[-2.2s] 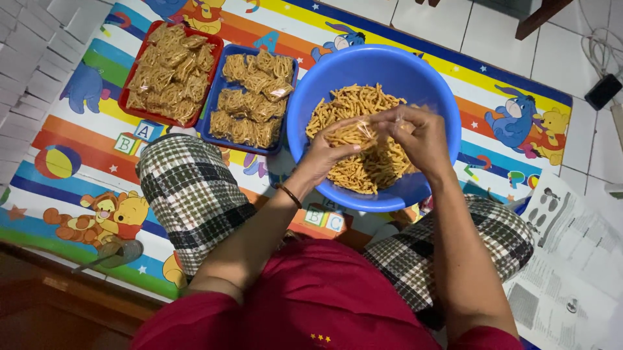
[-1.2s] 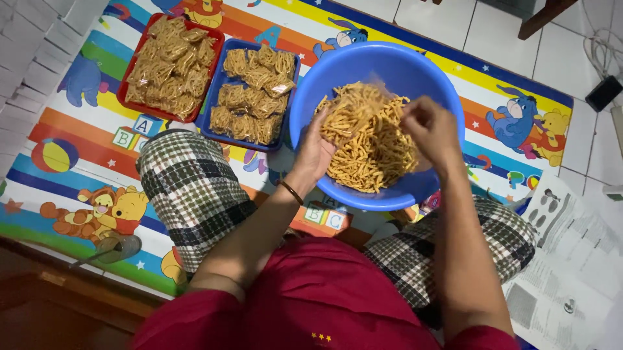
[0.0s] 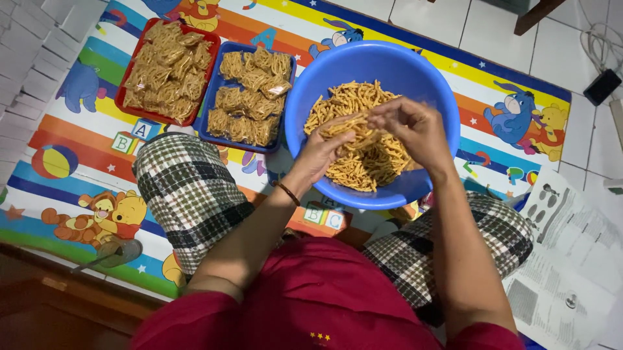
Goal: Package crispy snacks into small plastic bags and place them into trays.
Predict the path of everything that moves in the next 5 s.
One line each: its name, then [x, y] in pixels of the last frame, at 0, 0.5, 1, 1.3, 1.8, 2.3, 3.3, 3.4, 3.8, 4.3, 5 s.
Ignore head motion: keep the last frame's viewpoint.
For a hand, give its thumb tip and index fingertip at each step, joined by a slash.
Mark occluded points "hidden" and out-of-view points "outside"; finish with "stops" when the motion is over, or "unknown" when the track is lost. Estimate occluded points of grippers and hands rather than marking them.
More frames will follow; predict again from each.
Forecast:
clear bag filled with snack sticks: [352, 131] [345, 107] [359, 112] [364, 125] [360, 131] [363, 129] [358, 126] [356, 124] [353, 124] [355, 119] [358, 111]
curved crispy snack stick: hidden hidden [424, 92] [393, 102] hidden hidden hidden hidden hidden hidden hidden
left hand: [353, 136]/[352, 115] [341, 130]/[336, 110] [354, 140]/[346, 111] [361, 149]/[355, 115] [362, 151]/[360, 117] [362, 149]/[359, 115] [340, 121]/[348, 105] [340, 121]/[348, 106] [350, 129]/[349, 106] [348, 125]/[345, 104] [343, 125]/[338, 107]
right hand: [379, 119]/[378, 108] [365, 160]/[364, 154] [429, 97]/[436, 90] [398, 111]/[403, 102] [376, 129]/[383, 121] [411, 112]/[392, 117] [379, 133]/[380, 107] [380, 132]/[382, 107] [377, 140]/[376, 115] [385, 131]/[381, 108] [403, 124]/[401, 113]

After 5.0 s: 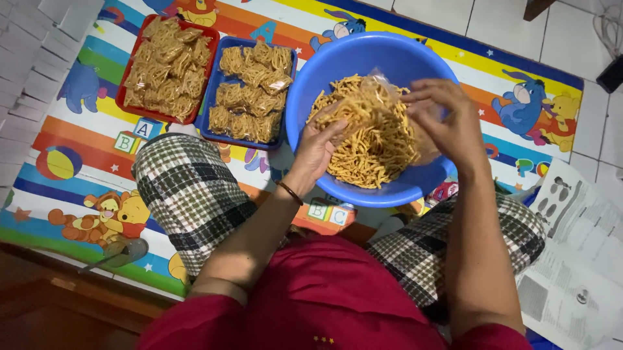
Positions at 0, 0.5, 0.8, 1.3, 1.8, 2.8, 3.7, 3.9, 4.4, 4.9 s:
clear bag filled with snack sticks: [358, 107] [349, 102] [349, 104] [369, 117] [371, 123] [362, 125] [360, 130] [348, 113] [351, 116] [358, 132]
left hand: [343, 122]/[338, 104] [337, 118]/[331, 99] [330, 112]/[334, 99] [343, 120]/[355, 106] [350, 121]/[357, 109] [354, 132]/[354, 115] [356, 153]/[353, 125] [350, 129]/[346, 110] [356, 135]/[354, 120] [361, 149]/[362, 122]
right hand: [404, 120]/[402, 108] [362, 154]/[364, 142] [359, 149]/[359, 132] [433, 95]/[445, 82] [429, 91]/[440, 83] [396, 122]/[387, 120] [382, 119]/[382, 117] [400, 122]/[400, 118] [372, 135]/[371, 126] [412, 109]/[412, 98]

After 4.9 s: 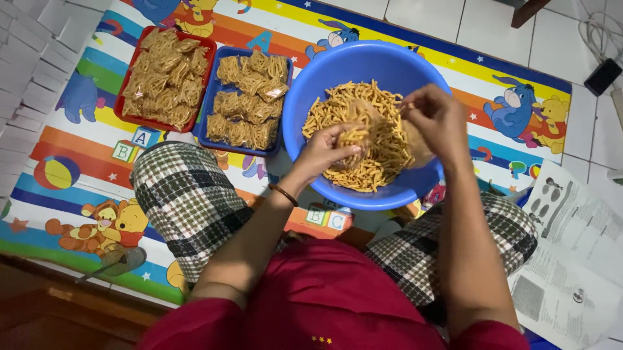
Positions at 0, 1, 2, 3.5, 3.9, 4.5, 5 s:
clear bag filled with snack sticks: [354, 136] [357, 149] [358, 141] [357, 146] [356, 148] [341, 243] [339, 250]
left hand: [358, 152]/[358, 126] [360, 163]/[361, 138] [360, 156]/[361, 132] [362, 160]/[362, 134] [361, 159]/[360, 135] [352, 232]/[354, 217] [356, 233]/[360, 213]
right hand: [406, 112]/[405, 102] [369, 120]/[374, 116] [386, 112]/[372, 98] [372, 134]/[372, 129] [372, 141]/[369, 136] [359, 223]/[360, 227] [342, 244]/[340, 220]

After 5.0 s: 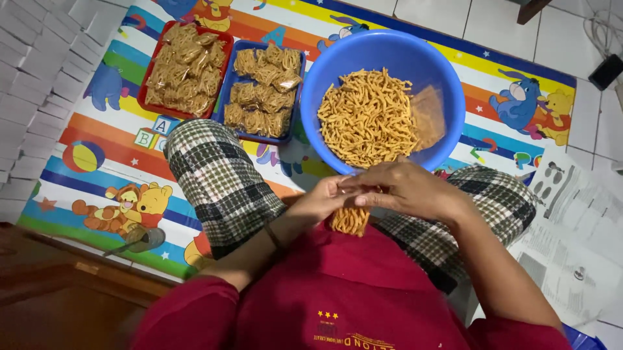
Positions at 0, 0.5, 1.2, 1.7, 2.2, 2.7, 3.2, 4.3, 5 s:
clear bag filled with snack sticks: [349, 216] [348, 202] [351, 205] [349, 207] [345, 204] [366, 217] [362, 219] [362, 212] [375, 178]
left hand: [365, 201]/[369, 184] [354, 185]/[359, 165] [360, 194]/[362, 171] [358, 199]/[362, 177] [351, 185]/[359, 171] [373, 198]/[371, 192] [367, 197]/[369, 198] [360, 206]/[347, 201] [361, 181]/[364, 153]
right hand: [354, 205]/[351, 187] [377, 163]/[376, 155] [362, 169]/[377, 172] [373, 165]/[387, 169] [520, 192]/[516, 179] [407, 204]/[410, 180] [375, 199]/[373, 189] [394, 211]/[390, 206] [364, 190]/[365, 155]

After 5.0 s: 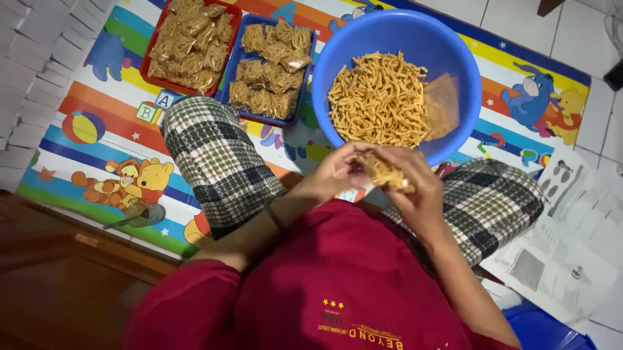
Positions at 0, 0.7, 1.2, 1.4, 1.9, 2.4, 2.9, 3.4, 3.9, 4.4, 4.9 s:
clear bag filled with snack sticks: [386, 172] [243, 25] [221, 79] [235, 82] [245, 79] [244, 73] [244, 64] stops
empty clear plastic bag: hidden hidden hidden hidden hidden hidden hidden [434, 79] [428, 73] [386, 65] [380, 89]
stack of empty plastic bags: [441, 106] [441, 106] [441, 106] [441, 106] [441, 106] [441, 106] [424, 109] [427, 109] [427, 110] [431, 109] hidden
left hand: [370, 174]/[375, 145] [246, 40]/[236, 40] [220, 84]/[211, 76] [226, 84]/[217, 78] [239, 78]/[233, 67] [244, 6]/outside [347, 54]/[359, 48] [357, 85]/[369, 79] [413, 76]/[410, 53] [375, 57]/[376, 55] [375, 79]/[382, 70]
right hand: [374, 183]/[378, 147] [383, 116]/[393, 87] [393, 124]/[394, 117] [390, 128]/[390, 121] [396, 118]/[395, 111] [450, 74]/[457, 64] [439, 94]/[455, 71] [447, 92]/[454, 82] [441, 90]/[448, 82] [449, 96]/[456, 84] [413, 73]/[411, 68]

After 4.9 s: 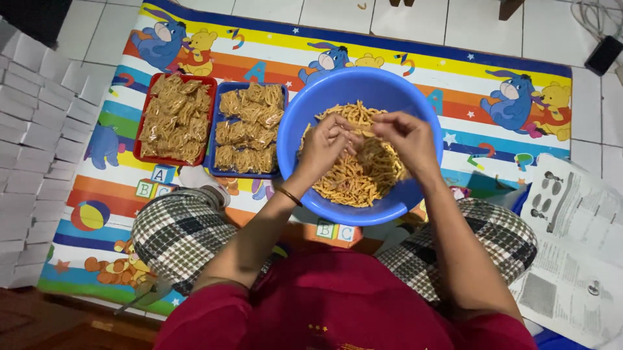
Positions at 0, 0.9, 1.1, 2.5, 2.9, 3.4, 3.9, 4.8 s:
empty clear plastic bag: [352, 142] [346, 158] [346, 159] [314, 140] [318, 153] [321, 148] stops
left hand: [345, 133]/[350, 124] [337, 149]/[350, 138] [325, 147]/[345, 131] [307, 135]/[303, 145] [305, 149]/[312, 153] [308, 150]/[319, 147] [313, 154]/[323, 147] [313, 160]/[321, 153]
right hand: [379, 125]/[376, 119] [351, 143]/[354, 128] [351, 136]/[356, 123] [353, 198]/[355, 178] [347, 206]/[352, 179] [351, 209]/[353, 185] [350, 209]/[351, 183] [349, 210]/[349, 193]

